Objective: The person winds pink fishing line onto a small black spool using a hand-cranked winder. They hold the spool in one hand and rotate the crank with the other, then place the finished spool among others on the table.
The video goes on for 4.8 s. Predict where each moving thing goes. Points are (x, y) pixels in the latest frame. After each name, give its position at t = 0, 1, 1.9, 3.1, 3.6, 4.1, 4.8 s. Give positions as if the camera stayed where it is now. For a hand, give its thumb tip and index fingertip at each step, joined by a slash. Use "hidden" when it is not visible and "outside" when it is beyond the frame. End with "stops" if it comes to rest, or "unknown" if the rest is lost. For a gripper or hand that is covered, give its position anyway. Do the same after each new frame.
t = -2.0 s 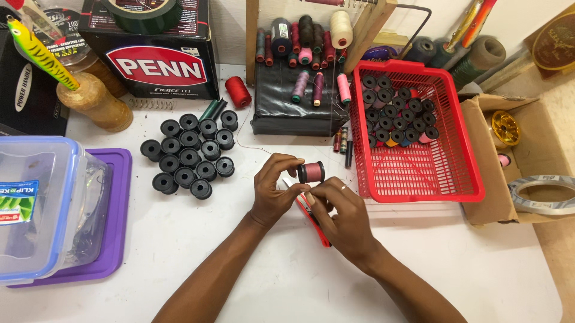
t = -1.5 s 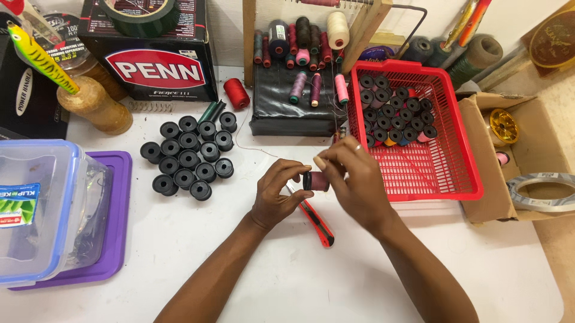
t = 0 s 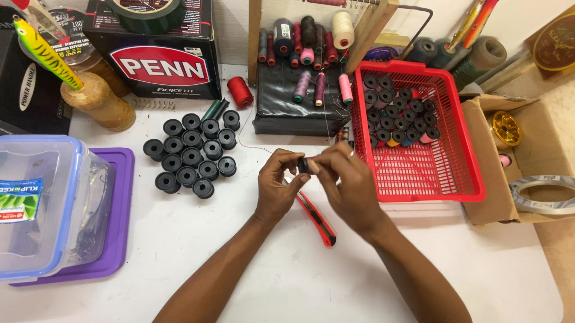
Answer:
black spool wound with pink line: (309, 165) (301, 157) (300, 170) (281, 172) stops
red utility knife: (314, 216) (314, 216) (314, 216) (309, 208) (316, 201) (311, 198) (316, 227)
left hand: (311, 174)/(302, 155) (299, 162)/(292, 147) (310, 173)/(305, 148) (287, 167)/(283, 158) (288, 171)/(279, 161) stops
right hand: (313, 161)/(312, 162) (298, 171)/(291, 166) (298, 179)/(305, 166) (303, 205)/(304, 187) (319, 204)/(314, 178) (314, 198)/(310, 189) (294, 167)/(296, 178)

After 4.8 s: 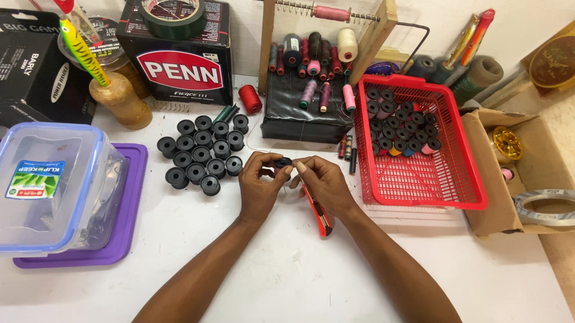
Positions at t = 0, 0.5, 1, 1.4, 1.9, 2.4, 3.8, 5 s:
black spool wound with pink line: (283, 166) (282, 166) (279, 165) (283, 163) (288, 164) (292, 168) (398, 121) hidden
left hand: (291, 166)/(281, 159) (291, 165)/(280, 158) (287, 162)/(279, 158) (290, 164)/(282, 155) (297, 167)/(289, 156) (300, 174)/(287, 149) (289, 163)/(292, 163) (230, 179)/(237, 157)
right hand: (297, 165)/(299, 177) (300, 167)/(308, 181) (298, 173)/(306, 182) (294, 176)/(300, 178) (304, 166)/(310, 167) (296, 181)/(292, 168) (387, 120)/(393, 108) (305, 197)/(304, 191)

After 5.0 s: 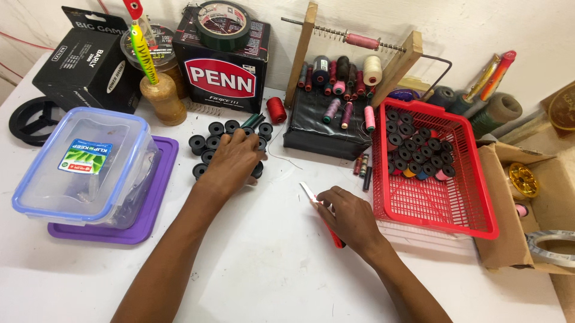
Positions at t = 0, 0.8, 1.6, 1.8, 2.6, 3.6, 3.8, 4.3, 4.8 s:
empty black spool: (259, 144) hidden (325, 153) (324, 157) (323, 158) (325, 153) (325, 155) (339, 142) (328, 121)
left hand: (251, 181)/(260, 161) (261, 145)/(261, 141) (321, 162)/(320, 139) (321, 165)/(319, 146) (321, 163)/(320, 148) (322, 155)/(319, 142) (324, 157)/(321, 144) (338, 135)/(344, 128) (322, 119)/(326, 115)
right hand: (320, 206)/(319, 201) (321, 204)/(319, 198) (339, 148)/(331, 145) (337, 148)/(328, 154) (333, 152)/(325, 155) (348, 129)/(351, 127) (346, 130)/(348, 129) (339, 149)/(337, 147) (335, 181)/(333, 176)

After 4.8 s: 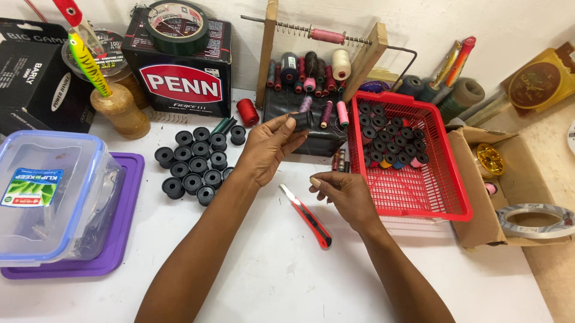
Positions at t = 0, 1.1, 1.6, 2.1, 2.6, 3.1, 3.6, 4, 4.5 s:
empty black spool: (301, 121) (328, 161) (327, 161) (328, 164) (332, 162) (334, 165) stops
left hand: (294, 119)/(298, 115) (323, 172)/(322, 150) (319, 173)/(319, 151) (323, 175)/(323, 141) (329, 174)/(333, 150) (331, 163)/(329, 159) (331, 173)/(333, 157) (327, 186)/(334, 162) (331, 181)/(332, 166)
right hand: (314, 182)/(311, 177) (337, 176)/(334, 179) (336, 176)/(332, 180) (327, 180)/(324, 182) (327, 178)/(324, 180) (324, 179)/(322, 185) (334, 178)/(341, 153) (336, 179)/(343, 159) (341, 178)/(342, 158)

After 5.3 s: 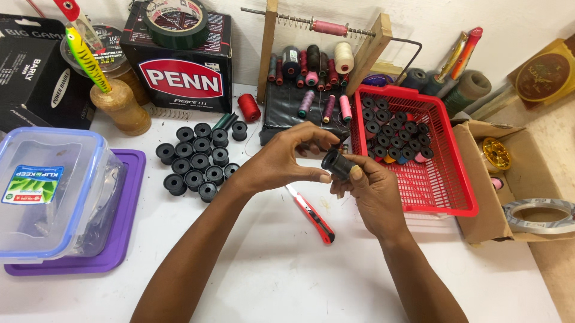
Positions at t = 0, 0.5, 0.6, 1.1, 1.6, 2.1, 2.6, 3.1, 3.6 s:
empty black spool: (338, 164) (335, 166) (336, 165) (335, 170) (338, 175) (333, 163) (323, 189) (316, 192) (316, 195)
left hand: (333, 182)/(338, 139) (335, 179)/(339, 150) (334, 180)/(338, 150) (329, 177)/(329, 159) (333, 186)/(331, 167) (329, 178)/(338, 144) (315, 199)/(305, 190) (309, 195)/(304, 192) (311, 200)/(307, 196)
right hand: (354, 167)/(339, 158) (389, 169)/(352, 146) (386, 175)/(336, 151) (385, 155)/(318, 165) (379, 156)/(326, 174) (380, 145)/(351, 137) (325, 201)/(338, 182) (311, 201)/(320, 188) (314, 203)/(321, 196)

